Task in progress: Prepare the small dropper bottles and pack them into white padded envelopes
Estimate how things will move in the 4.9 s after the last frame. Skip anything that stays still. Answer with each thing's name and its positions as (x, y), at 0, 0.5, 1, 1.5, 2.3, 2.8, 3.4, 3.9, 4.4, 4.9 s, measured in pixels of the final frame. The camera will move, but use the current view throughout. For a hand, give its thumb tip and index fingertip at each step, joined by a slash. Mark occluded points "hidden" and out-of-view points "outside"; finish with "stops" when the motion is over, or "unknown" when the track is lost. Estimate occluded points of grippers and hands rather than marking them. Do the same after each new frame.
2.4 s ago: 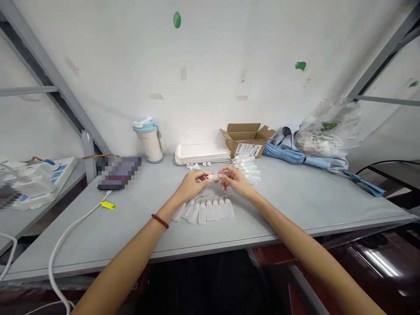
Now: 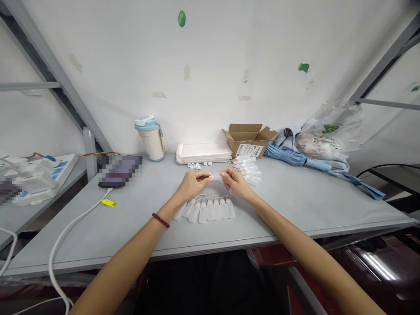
small translucent dropper bottle: (217, 177) (217, 176) (217, 177) (217, 176) (218, 176) (217, 176) (251, 159) stops
left hand: (216, 178)/(214, 181) (214, 173)/(212, 185) (215, 180)/(212, 187) (216, 175)/(211, 187) (216, 176)/(211, 186) (215, 178)/(214, 184) (189, 175)/(199, 163) (189, 179)/(202, 169) (195, 176)/(204, 170) (197, 176)/(205, 171)
right hand: (221, 172)/(221, 177) (220, 174)/(221, 175) (222, 173)/(224, 177) (223, 171)/(222, 174) (221, 175)/(219, 178) (221, 173)/(223, 180) (255, 154)/(253, 155) (257, 160)/(253, 157) stops

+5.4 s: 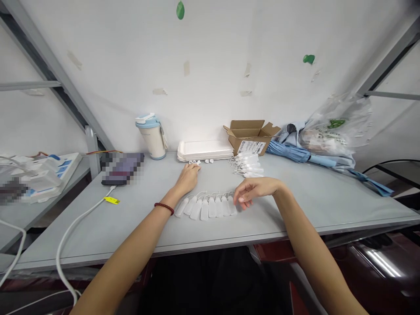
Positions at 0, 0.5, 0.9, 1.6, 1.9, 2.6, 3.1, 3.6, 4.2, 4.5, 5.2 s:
small translucent dropper bottle: (232, 207) (233, 206) (237, 209) (230, 179) (229, 180) (218, 177) stops
small white bottle cap: (198, 167) (199, 171) (200, 174) (209, 176) (212, 175) stops
left hand: (196, 172)/(202, 169) (198, 173)/(204, 171) (199, 175)/(205, 171) (213, 177)/(211, 174) (216, 175)/(214, 173) (217, 171)/(215, 174) (218, 171)/(214, 176) (218, 175)/(215, 178) (217, 173)/(215, 175) (216, 170)/(213, 181) (216, 171)/(215, 182)
right hand: (241, 202)/(236, 207) (235, 205)/(233, 210) (235, 207)/(234, 213) (231, 179)/(228, 181) (227, 180)/(229, 179) (224, 186)/(227, 185) (224, 188)/(227, 185) (222, 183)/(227, 181) (223, 177)/(228, 177) stops

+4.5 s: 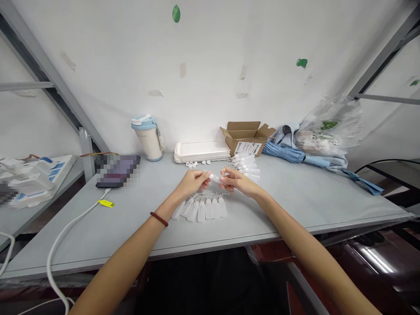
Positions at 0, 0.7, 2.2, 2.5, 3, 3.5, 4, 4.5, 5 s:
small translucent dropper bottle: (215, 179) (216, 178) (216, 178) (216, 175) (215, 176) (217, 177) (224, 166) (247, 158) (250, 160)
small white bottle cap: (211, 176) (211, 177) (211, 178) (212, 176) (210, 176) (212, 177) (218, 166) hidden hidden
left hand: (212, 172)/(210, 183) (213, 173)/(212, 183) (216, 179)/(212, 180) (216, 177)/(212, 179) (213, 172)/(211, 183) (216, 178)/(214, 182) (209, 172)/(209, 179) (191, 173)/(197, 168) (192, 174)/(199, 166)
right hand: (220, 178)/(225, 179) (220, 178)/(225, 178) (221, 173)/(222, 178) (221, 172)/(221, 174) (218, 177)/(219, 174) (221, 173)/(222, 178) (228, 164)/(228, 172) (251, 154)/(249, 156) (256, 156)/(253, 157)

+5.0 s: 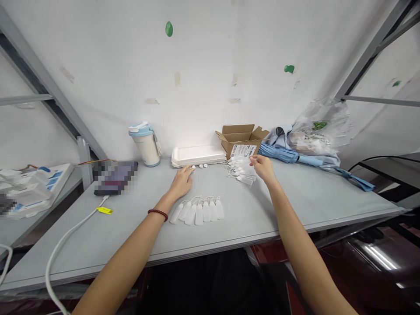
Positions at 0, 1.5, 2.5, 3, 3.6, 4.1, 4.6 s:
small translucent dropper bottle: (245, 162) (236, 163) hidden hidden hidden hidden hidden
small translucent dropper bottle: (220, 211) (220, 211) (220, 211) (221, 205) (218, 187) (211, 191) (207, 190)
small white bottle cap: hidden (194, 175) (197, 179) (200, 180) (203, 181) (207, 183) (205, 184)
left hand: (189, 178)/(195, 169) (193, 177)/(198, 174) (197, 181)/(202, 179) (201, 183)/(204, 179) (207, 179)/(206, 180) (209, 183)/(211, 181) (209, 184)/(208, 184)
right hand: (250, 158)/(248, 159) (240, 160)/(239, 163) (222, 211)/(219, 216) (221, 207)/(222, 211) (219, 193)/(219, 194) (219, 197)/(217, 197) (213, 190)/(210, 188)

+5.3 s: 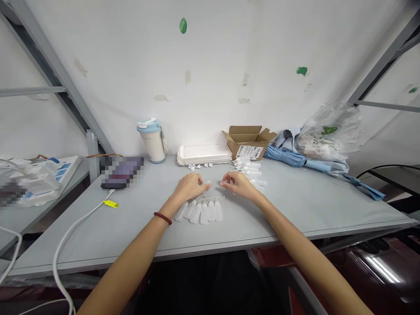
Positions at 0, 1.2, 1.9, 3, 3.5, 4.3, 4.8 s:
small translucent dropper bottle: (214, 186) (216, 181) (219, 180) (221, 180) (214, 182) (216, 183) (206, 176)
small white bottle cap: (208, 183) (211, 182) (214, 183) (207, 179) (210, 179) (212, 181) (203, 174)
left hand: (210, 185)/(203, 186) (217, 182)/(212, 185) (218, 179)/(219, 185) (210, 179)/(208, 176) (214, 177)/(209, 174) (215, 182)/(213, 180) (206, 171)/(204, 177)
right hand: (221, 184)/(223, 183) (222, 178)/(218, 178) (222, 179)/(219, 176) (220, 181)/(216, 173) (216, 187)/(213, 178) (216, 186)/(214, 179) (207, 178)/(203, 172)

